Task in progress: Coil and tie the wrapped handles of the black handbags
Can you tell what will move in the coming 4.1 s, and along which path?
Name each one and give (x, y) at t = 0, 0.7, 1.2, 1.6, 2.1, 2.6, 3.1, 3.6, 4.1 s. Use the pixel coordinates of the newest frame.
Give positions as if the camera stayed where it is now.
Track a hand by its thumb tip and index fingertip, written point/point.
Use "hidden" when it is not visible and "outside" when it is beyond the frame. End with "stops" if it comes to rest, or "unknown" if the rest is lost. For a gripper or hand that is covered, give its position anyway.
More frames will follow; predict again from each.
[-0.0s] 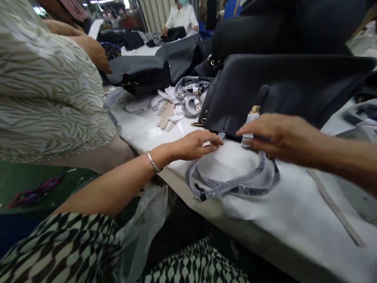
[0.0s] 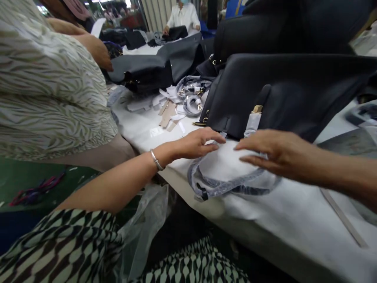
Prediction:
black handbag with wrapped handles: (277, 96) (292, 106) (289, 105) (273, 104) (290, 101) (280, 104) (286, 105) (280, 104) (271, 102)
left hand: (220, 149)/(225, 142) (219, 203)/(212, 195) (201, 168)/(201, 170) (207, 131)/(218, 133) (227, 208)/(241, 189) (211, 200)/(210, 203) (215, 189)/(214, 187) (207, 187)/(212, 193) (221, 193)/(224, 197)
right hand: (244, 155)/(238, 146) (239, 196)/(238, 198) (276, 213)/(270, 211) (268, 210)/(272, 222) (294, 173)/(269, 164) (295, 164)/(277, 164) (269, 200)/(262, 182) (256, 195)/(253, 195) (289, 159)/(272, 153)

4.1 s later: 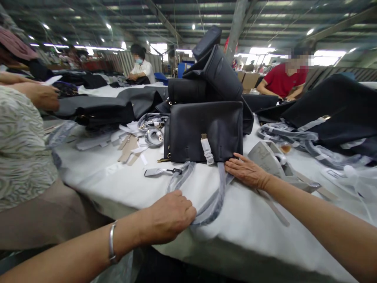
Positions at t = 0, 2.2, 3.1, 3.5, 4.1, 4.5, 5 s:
black handbag with wrapped handles: (205, 132) (200, 127) (206, 133) (203, 129) (197, 126) (199, 132) (205, 133)
coiled plastic-wrapped strap: (154, 138) (149, 129) (213, 189) (214, 192) (207, 188) (211, 189) (211, 188)
white paper strip: hidden (185, 150) (226, 217) (209, 152) (151, 140) stops
left hand: (184, 218)/(187, 221) (210, 224)/(209, 220) (215, 224)/(211, 218) (212, 225)/(210, 222) (210, 223)/(207, 221) (212, 220)/(210, 220) (213, 224)/(213, 216)
right hand: (232, 170)/(221, 168) (161, 142)/(164, 136) (234, 221)/(212, 207) (204, 152)/(201, 150) (173, 143)/(164, 139) (227, 204)/(219, 194) (216, 197)/(217, 193)

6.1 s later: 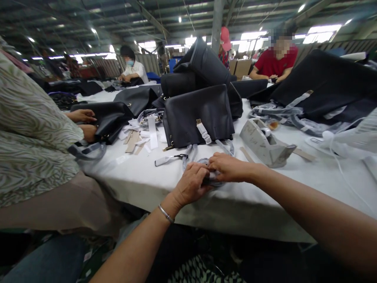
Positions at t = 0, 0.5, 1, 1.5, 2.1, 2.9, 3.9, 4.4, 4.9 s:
long beige paper strip: (247, 155) (247, 155) (247, 155) (242, 155) (226, 196) (227, 192) (230, 194) (230, 196) (225, 200)
left hand: (213, 187)/(210, 177) (212, 189)/(211, 176) (211, 188)/(210, 181) (209, 183)/(208, 177) (206, 178)/(205, 172) (211, 186)/(210, 180) (209, 186)/(213, 176) (210, 184)/(207, 171) (212, 186)/(213, 176)
right hand: (215, 178)/(214, 176) (213, 186)/(209, 180) (227, 176)/(222, 165) (250, 161)/(249, 160) (215, 182)/(214, 180) (209, 167)/(201, 166) (203, 171)/(204, 171) (212, 171)/(212, 173) (233, 196)/(221, 187)

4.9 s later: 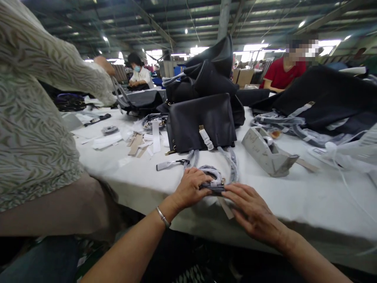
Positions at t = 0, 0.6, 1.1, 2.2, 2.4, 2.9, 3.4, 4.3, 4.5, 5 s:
long beige paper strip: (226, 207) (227, 210) (212, 199) (218, 208) (218, 200) (211, 183) (211, 174) (211, 178) (211, 180) (210, 187)
left hand: (212, 192)/(213, 181) (211, 191)/(212, 182) (212, 190)/(211, 183) (212, 191)/(212, 183) (213, 190)/(212, 182) (209, 186)/(209, 183) (210, 184)/(210, 173) (212, 181)/(210, 181) (211, 181)/(210, 180) (204, 182)/(211, 184)
right hand: (234, 204)/(222, 194) (236, 210)/(218, 199) (213, 201)/(209, 193) (228, 209)/(216, 198) (222, 198)/(212, 197) (213, 182)/(212, 183) (209, 178)/(210, 172) (213, 179)/(213, 182) (212, 179)/(214, 180) (215, 187)/(212, 190)

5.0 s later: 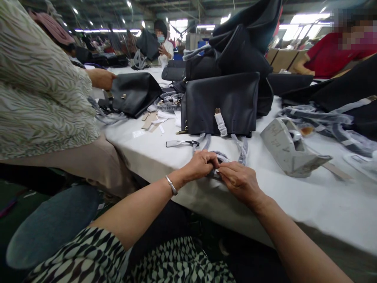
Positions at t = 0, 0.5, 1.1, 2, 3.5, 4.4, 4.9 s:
black handbag with wrapped handles: (220, 105) (217, 104) (217, 103) (218, 104) (209, 104) stops
coiled plastic-wrapped strap: (218, 162) (217, 162) (217, 159) (217, 160) (215, 161) (214, 161) (209, 151)
long beige paper strip: (216, 170) (218, 169) (218, 170) (218, 170) (217, 172) (215, 169) (213, 156)
left hand: (210, 165)/(217, 168) (220, 173)/(216, 170) (217, 171)/(217, 173) (217, 171)/(216, 168) (214, 174)/(219, 171) (208, 171)/(218, 166) (212, 163)/(218, 150)
right hand: (221, 171)/(217, 174) (222, 185)/(217, 173) (334, 135)/(329, 139) (347, 157)/(344, 166) (217, 176)/(214, 180) (213, 177)/(211, 177) (211, 163)/(213, 164)

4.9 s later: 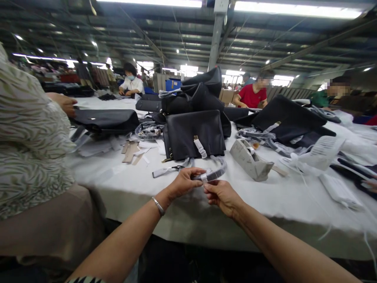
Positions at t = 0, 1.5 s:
coiled plastic-wrapped strap: (199, 175) (208, 177)

